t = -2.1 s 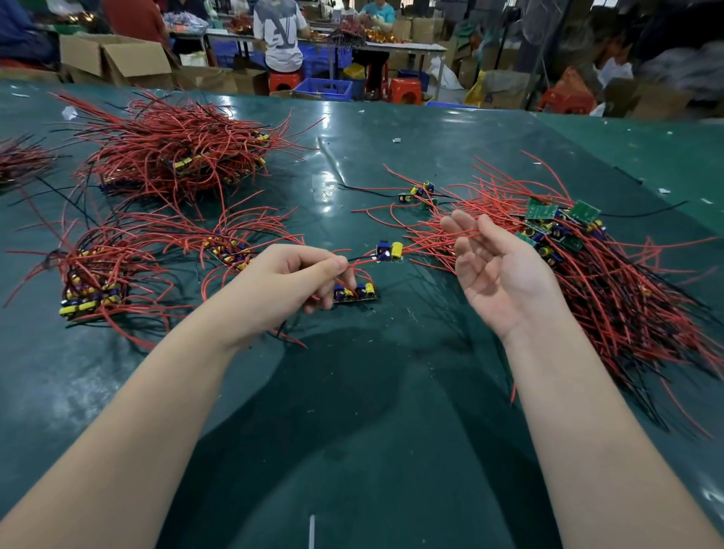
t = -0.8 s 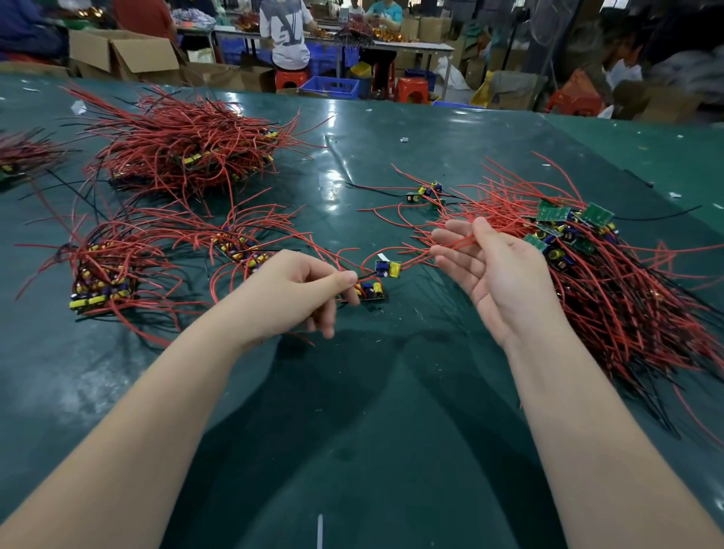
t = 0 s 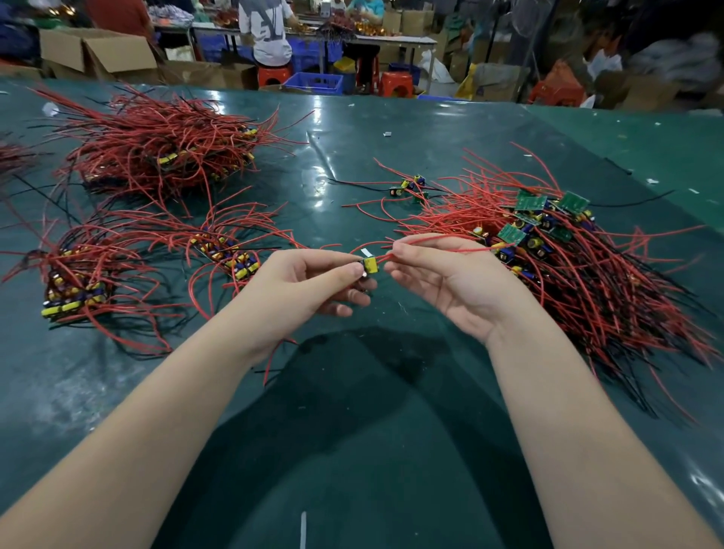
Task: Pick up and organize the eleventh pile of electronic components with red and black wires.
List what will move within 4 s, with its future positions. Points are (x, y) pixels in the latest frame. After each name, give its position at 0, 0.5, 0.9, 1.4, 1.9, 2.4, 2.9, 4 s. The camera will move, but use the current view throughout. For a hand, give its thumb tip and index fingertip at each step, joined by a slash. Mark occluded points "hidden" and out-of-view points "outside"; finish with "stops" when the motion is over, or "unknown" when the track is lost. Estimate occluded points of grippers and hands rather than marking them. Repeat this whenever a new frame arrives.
small circuit board with red and black wires: (366, 266) (362, 261) (360, 261) (366, 265) (363, 259) (354, 254) (358, 267) (358, 261)
left hand: (357, 269)/(375, 270) (354, 265)/(373, 266) (350, 265)/(368, 265) (357, 270)/(375, 269) (353, 264)/(371, 262) (346, 257)/(362, 250) (347, 267)/(366, 264) (346, 266)/(364, 265)
right hand: (392, 252)/(395, 249) (398, 243)/(396, 241) (399, 241)/(396, 238) (394, 244)/(400, 235) (406, 231)/(402, 226) (417, 235)/(415, 234) (428, 231)/(426, 221) (453, 211)/(460, 205)

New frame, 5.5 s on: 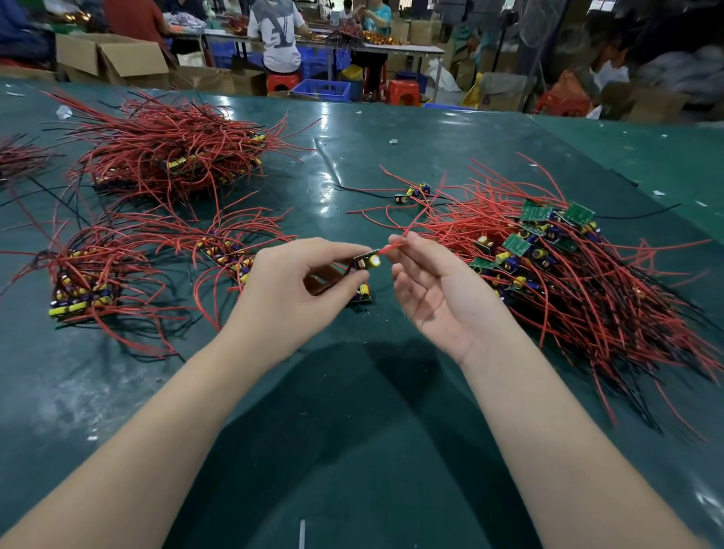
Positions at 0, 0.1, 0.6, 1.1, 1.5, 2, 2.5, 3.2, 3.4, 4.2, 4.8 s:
small circuit board with red and black wires: (365, 261) (368, 264) (363, 259) (361, 257) (362, 258) (358, 256) (349, 250) (355, 255) (362, 258) (374, 261) (373, 262)
left hand: (362, 271)/(373, 250) (366, 273)/(374, 250) (359, 268)/(366, 250) (354, 265)/(367, 257) (354, 262)/(367, 259) (349, 260)/(362, 260) (344, 248)/(360, 262) (350, 257)/(364, 257) (354, 264)/(366, 260) (359, 263)/(376, 288) (359, 276)/(367, 292)
right hand: (401, 237)/(389, 239) (399, 240)/(389, 243) (389, 257)/(382, 248) (395, 246)/(396, 235) (409, 234)/(401, 229) (429, 233)/(426, 219) (453, 214)/(459, 209) (385, 235)/(376, 240) (390, 239)/(386, 239) (381, 250)/(374, 243) (382, 259)/(376, 252)

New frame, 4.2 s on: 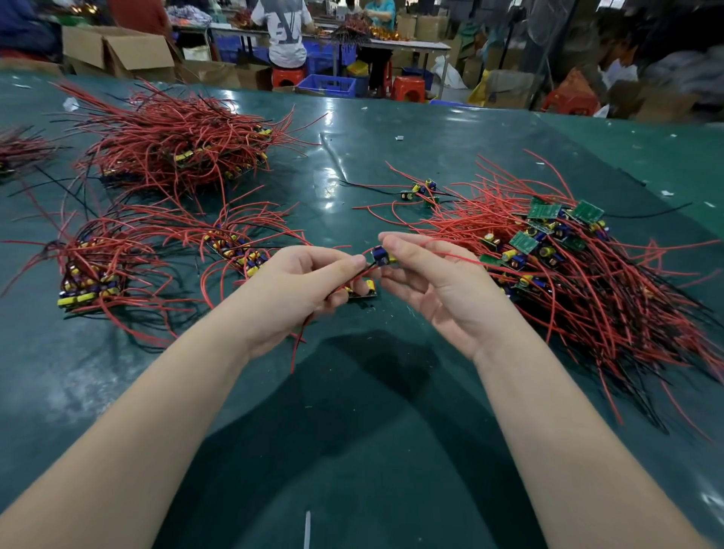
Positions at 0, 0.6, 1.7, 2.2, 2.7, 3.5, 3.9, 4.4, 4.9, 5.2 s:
small circuit board with red and black wires: (381, 256) (380, 257) (391, 249) (419, 231) (439, 218) (470, 215) (457, 219) (444, 225) (412, 191) (352, 212)
left hand: (366, 258)/(382, 283) (366, 271)/(374, 287) (366, 280)/(383, 292) (364, 274)/(387, 291) (360, 279)/(383, 292) (346, 258)/(360, 268) (316, 230)/(335, 237) (299, 213)/(312, 214) (260, 180)/(274, 182) (315, 213)/(337, 210)
right hand: (389, 246)/(382, 238) (389, 255)/(383, 247) (397, 239)/(391, 226) (425, 220)/(421, 209) (445, 209)/(441, 198) (478, 202)/(485, 199) (489, 205)/(487, 215) (498, 204)/(495, 220) (502, 188)/(477, 191) (433, 212)/(411, 213)

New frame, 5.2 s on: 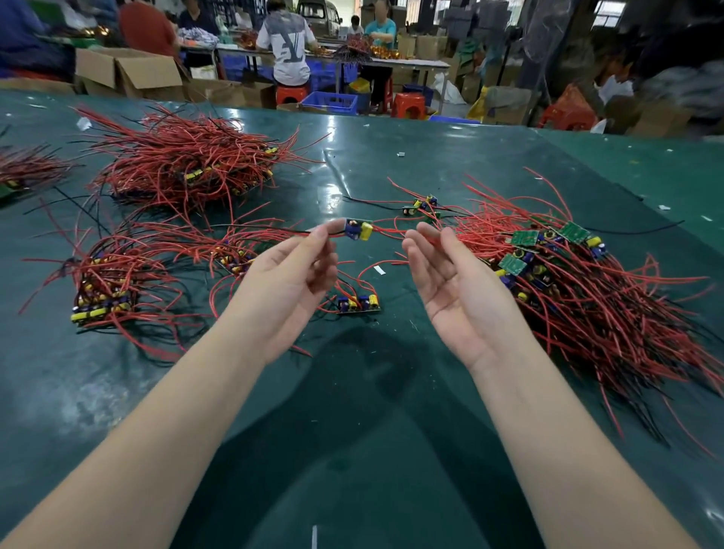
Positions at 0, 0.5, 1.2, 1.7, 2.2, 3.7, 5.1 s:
small circuit board with red and black wires: (358, 230) (341, 238) (371, 246) (375, 238) (378, 248) (358, 241) (340, 237)
left hand: (322, 231)/(343, 227) (307, 232)/(326, 228) (332, 239)/(350, 236) (338, 240)/(357, 234) (338, 245)/(357, 239) (324, 241)/(337, 236) (298, 230)/(319, 228)
right hand: (436, 229)/(415, 231) (425, 235)/(396, 245) (400, 255)/(402, 246) (413, 245)/(407, 241) (403, 261)/(414, 253) (416, 244)/(400, 265) (438, 232)/(412, 281)

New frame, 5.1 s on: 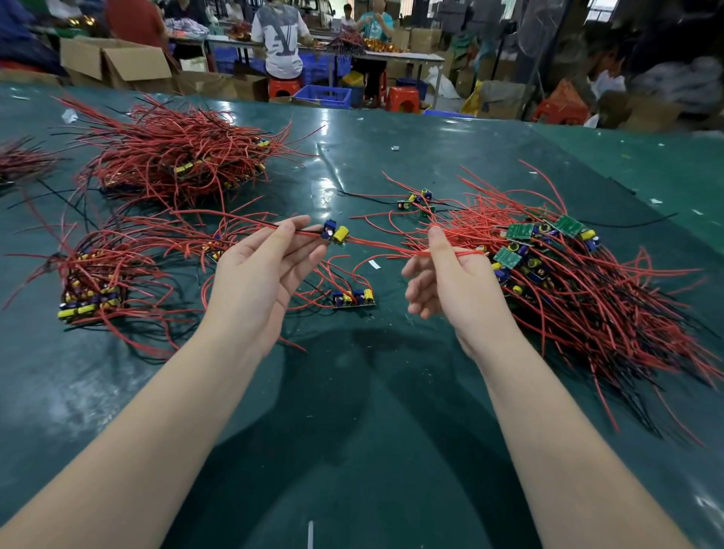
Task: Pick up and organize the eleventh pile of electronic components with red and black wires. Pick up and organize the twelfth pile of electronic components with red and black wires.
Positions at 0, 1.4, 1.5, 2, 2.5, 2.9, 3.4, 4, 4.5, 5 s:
small circuit board with red and black wires: (334, 232) (352, 236) (354, 241) (368, 227) (364, 230) (365, 231) (372, 233) (613, 147) (598, 202) (588, 239)
left hand: (291, 225)/(312, 223) (247, 221)/(269, 214) (251, 227)/(265, 212) (250, 216)/(279, 217) (247, 220)/(274, 214) (246, 221)/(269, 215) (255, 219)/(281, 213) (272, 220)/(325, 232) (275, 222)/(310, 227) (329, 288)/(342, 273)
right hand: (433, 227)/(406, 276) (474, 224)/(439, 219) (473, 229)/(439, 224) (485, 221)/(447, 226) (491, 226)/(483, 243) (489, 226)/(491, 253) (436, 227)/(412, 225) (585, 3)/(565, 67) (519, 172)/(522, 147) (380, 292)/(371, 289)

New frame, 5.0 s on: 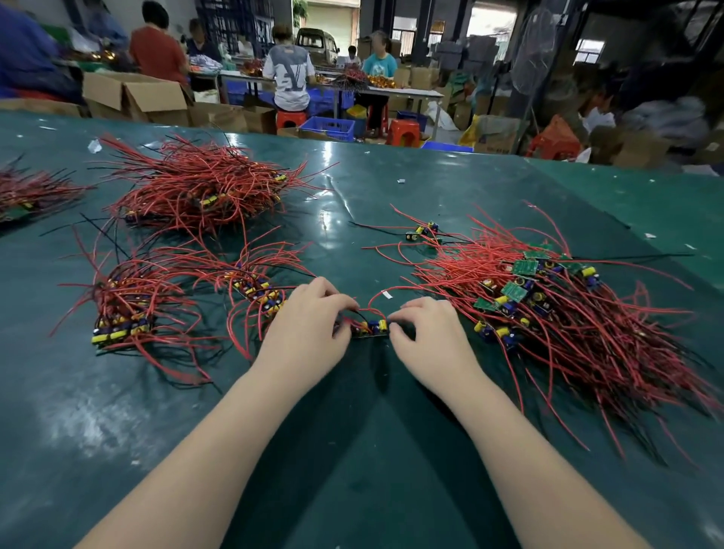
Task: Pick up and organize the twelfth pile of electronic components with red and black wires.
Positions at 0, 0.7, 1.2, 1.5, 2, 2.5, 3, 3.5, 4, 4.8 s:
small circuit board with red and black wires: (379, 327) (382, 309) (386, 297) (386, 300) (401, 296) (429, 278) (433, 276) (434, 277) (415, 282) (384, 300)
small circuit board with red and black wires: (359, 328) (367, 309) (367, 297) (366, 301) (374, 296) (384, 344) (390, 344) (397, 348) (389, 355) (385, 356)
left hand: (346, 318)/(357, 303) (369, 293)/(338, 232) (375, 292)/(346, 247) (369, 291)/(370, 284) (365, 285)/(382, 285) (334, 288)/(357, 273) (353, 288)/(364, 271) (362, 292)/(372, 280) (376, 306)/(374, 253) (375, 295)/(381, 292)
right hand: (394, 322)/(384, 319) (385, 309)/(385, 298) (398, 299)/(397, 283) (399, 303)/(396, 286) (407, 299)/(401, 285) (434, 281)/(432, 267) (441, 276)/(437, 265) (442, 275)/(436, 267) (426, 281)/(425, 274) (386, 302)/(399, 292)

